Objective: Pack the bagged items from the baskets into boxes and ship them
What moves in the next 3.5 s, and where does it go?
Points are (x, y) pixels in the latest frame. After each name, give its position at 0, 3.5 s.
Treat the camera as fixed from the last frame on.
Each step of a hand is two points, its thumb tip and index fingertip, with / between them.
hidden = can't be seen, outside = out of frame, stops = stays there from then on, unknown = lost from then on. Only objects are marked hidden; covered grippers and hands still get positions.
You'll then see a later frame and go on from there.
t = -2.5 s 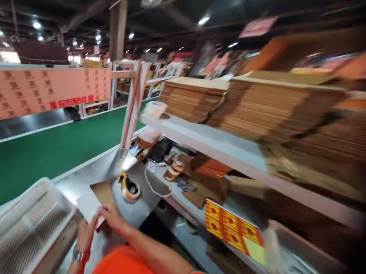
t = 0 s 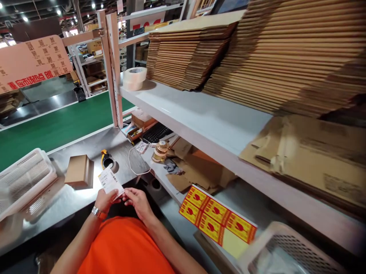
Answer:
white shipping label: (110, 183) (83, 168)
left hand: (120, 189)/(116, 188) (65, 185)/(66, 188)
right hand: (124, 189)/(122, 193) (86, 167)/(86, 165)

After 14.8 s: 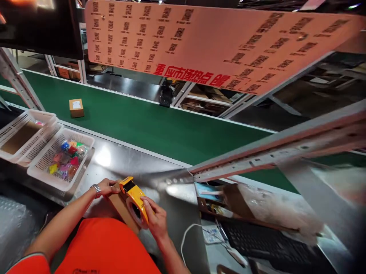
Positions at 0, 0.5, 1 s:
left hand: (119, 192)/(122, 187) (114, 187)/(115, 185) (125, 179)/(123, 193)
right hand: (144, 200)/(139, 200) (143, 204)/(139, 201) (146, 210)/(139, 207)

